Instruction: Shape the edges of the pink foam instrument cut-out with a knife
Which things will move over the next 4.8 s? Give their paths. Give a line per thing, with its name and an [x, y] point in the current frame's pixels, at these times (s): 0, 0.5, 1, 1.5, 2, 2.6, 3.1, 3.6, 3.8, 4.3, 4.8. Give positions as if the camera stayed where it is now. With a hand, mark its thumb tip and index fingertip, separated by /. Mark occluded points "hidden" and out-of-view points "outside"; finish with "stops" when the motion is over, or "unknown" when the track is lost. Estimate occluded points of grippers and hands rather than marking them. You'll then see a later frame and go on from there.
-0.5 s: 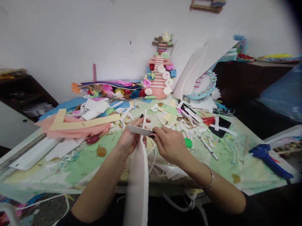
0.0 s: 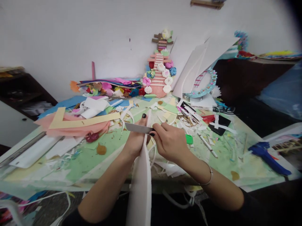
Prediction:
pale pink foam instrument cut-out: [142, 178] [136, 178] [140, 180] [138, 180] [139, 180] [140, 180] [134, 180] [142, 182] [145, 177] [144, 162] [142, 152]
green-handled knife: [156, 132] [166, 131] [156, 136] [165, 136] [161, 133] [161, 131] [164, 134] [153, 124] [164, 124] [164, 127] [179, 121]
left hand: [151, 112]/[148, 128] [146, 112]/[143, 130] [152, 117]/[147, 133] [151, 117]/[146, 132] [153, 119]/[147, 135] [155, 122]/[147, 135] [146, 118]/[143, 131] [145, 120]/[144, 131] [142, 117]/[140, 126] [145, 121]/[138, 127] [138, 112]/[135, 113]
right hand: [152, 132]/[153, 132] [162, 130]/[163, 131] [152, 136]/[154, 134] [161, 135]/[162, 135] [156, 132]/[158, 132] [157, 129]/[159, 129] [162, 130]/[162, 136] [146, 128]/[150, 134] [150, 126]/[153, 130] [151, 131]/[156, 134] [179, 125]/[177, 120]

